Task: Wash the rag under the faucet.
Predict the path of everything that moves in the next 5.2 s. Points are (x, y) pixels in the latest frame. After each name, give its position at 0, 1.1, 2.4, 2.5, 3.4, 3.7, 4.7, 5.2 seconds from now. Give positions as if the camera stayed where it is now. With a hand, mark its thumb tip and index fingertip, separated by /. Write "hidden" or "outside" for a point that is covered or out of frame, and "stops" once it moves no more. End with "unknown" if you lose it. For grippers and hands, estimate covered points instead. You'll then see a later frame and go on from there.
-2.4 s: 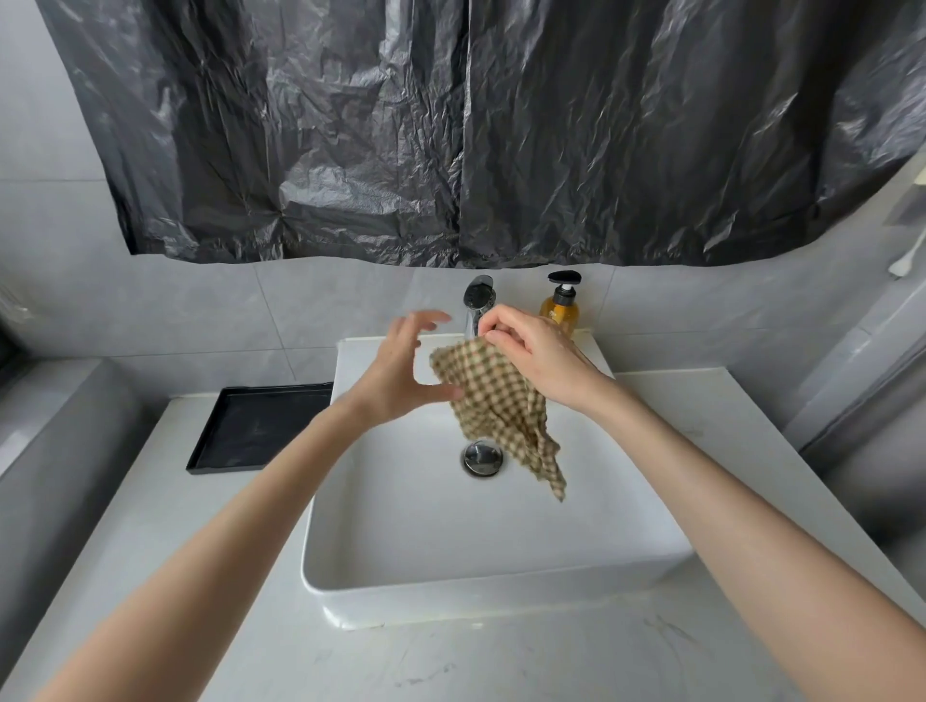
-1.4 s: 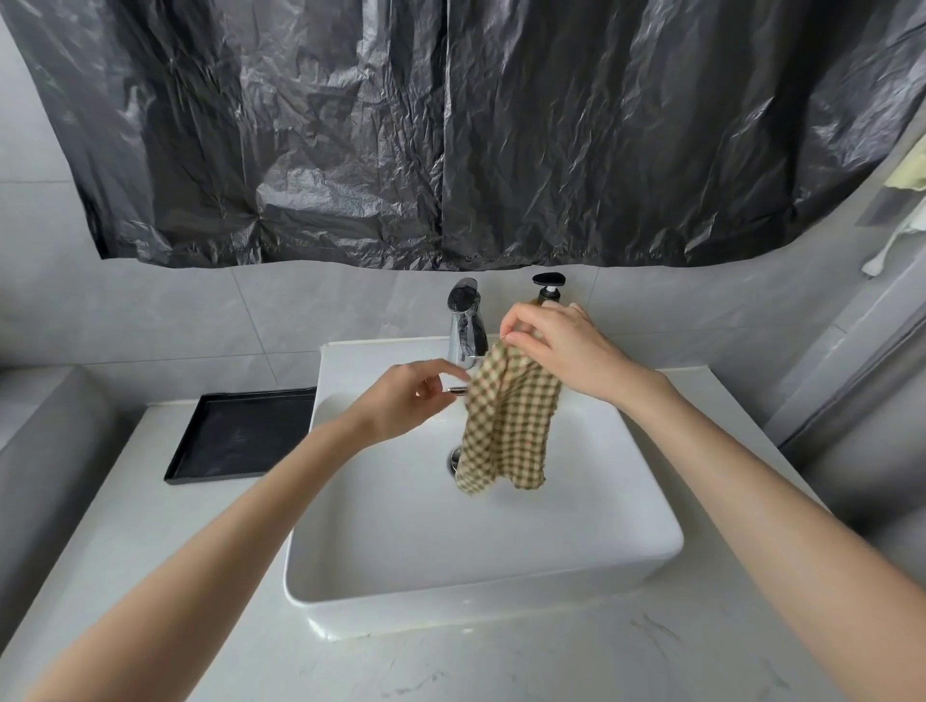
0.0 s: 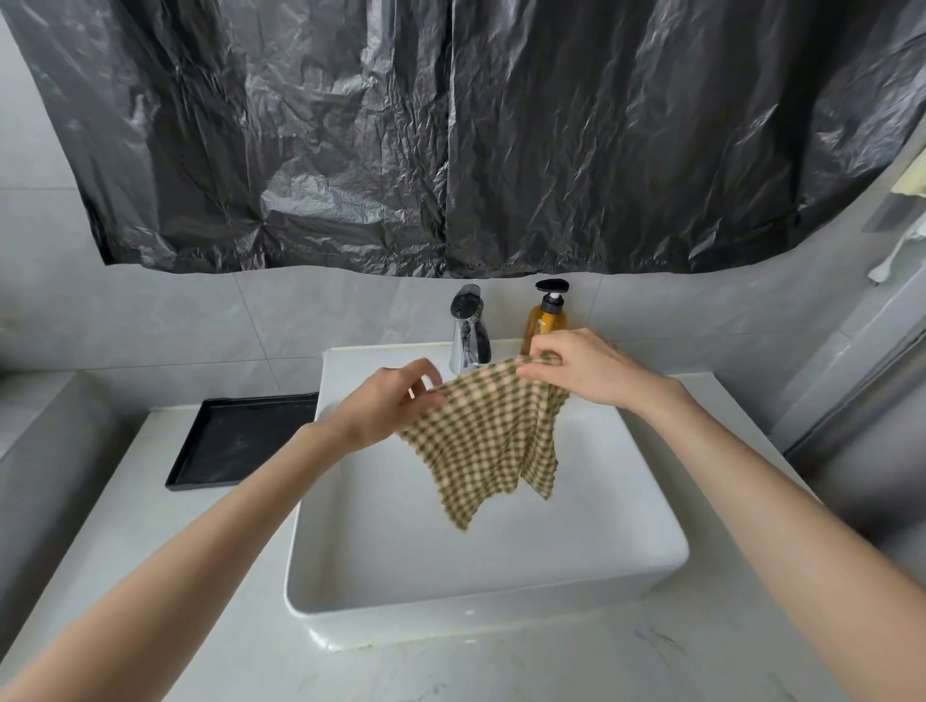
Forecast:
beige checkered rag: (488, 431) (484, 412) (486, 412) (484, 418) (471, 422) (455, 430) stops
left hand: (442, 394)/(439, 389) (453, 373)/(441, 347) (453, 403)/(475, 373) (458, 400)/(482, 383) (450, 408)/(461, 417) (440, 420)/(440, 433) (448, 418)/(443, 444) (451, 416)/(447, 436)
right hand: (515, 368)/(547, 376) (489, 368)/(478, 353) (470, 431)/(480, 426) (456, 438)/(469, 437) (455, 431)/(472, 451) (448, 448)/(472, 428) (460, 440)/(472, 424) (461, 439)/(461, 417)

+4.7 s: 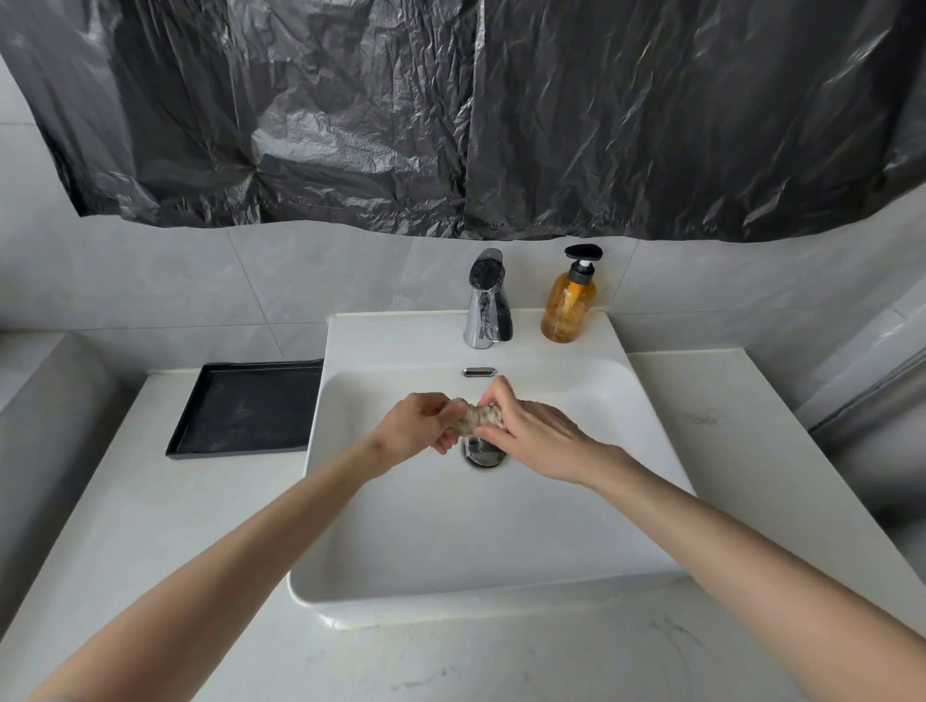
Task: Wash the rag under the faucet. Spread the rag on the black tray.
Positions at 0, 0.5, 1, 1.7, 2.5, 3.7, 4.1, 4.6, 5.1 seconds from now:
beige checkered rag: (476, 418) (468, 417) (483, 414) (471, 435) (479, 440) (405, 409) (285, 450) (39, 556) outside
left hand: (463, 400)/(458, 429) (467, 399)/(462, 421) (461, 395)/(470, 402) (466, 420)/(460, 441) (463, 436)/(468, 436) (382, 396)/(371, 394) (288, 442)/(269, 433) (19, 462)/(81, 447) outside
right hand: (477, 426)/(491, 409) (478, 425)/(478, 400) (486, 407)/(482, 414) (481, 440)/(494, 424) (482, 452)/(494, 436) (417, 403)/(416, 371) (335, 377)/(338, 365) (28, 438)/(10, 437) (32, 435)/(20, 446)

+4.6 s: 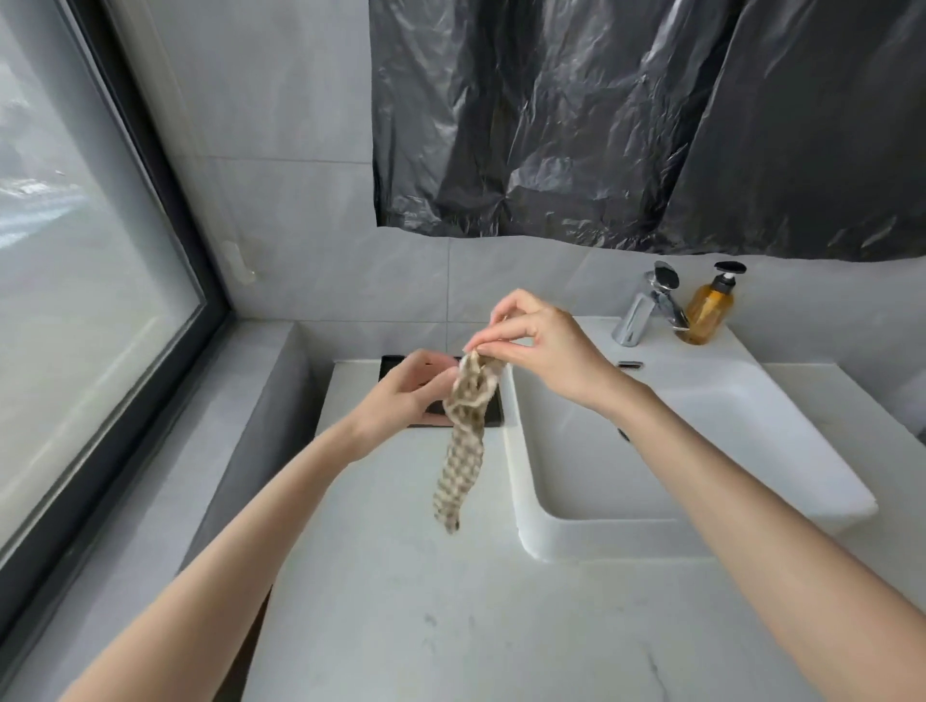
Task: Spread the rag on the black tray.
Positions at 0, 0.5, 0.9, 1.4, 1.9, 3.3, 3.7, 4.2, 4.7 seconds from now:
beige checkered rag: (466, 431) (420, 419) (430, 417) (404, 411) (405, 541) (410, 551) (408, 521) (424, 395) (435, 386)
left hand: (458, 367)/(464, 368) (432, 388)/(424, 388) (389, 374)/(383, 367) (320, 387)/(343, 382) (338, 486)/(356, 478) (359, 510)/(368, 498) (354, 491)/(354, 490) (372, 380)/(377, 380) (391, 365)/(394, 368)
right hand: (477, 349)/(466, 348) (462, 351)/(455, 358) (452, 444)/(476, 436) (480, 373)/(474, 378) (477, 479)/(471, 470) (455, 509)/(452, 492) (465, 480)/(462, 481) (489, 375)/(476, 378) (489, 355)/(480, 363)

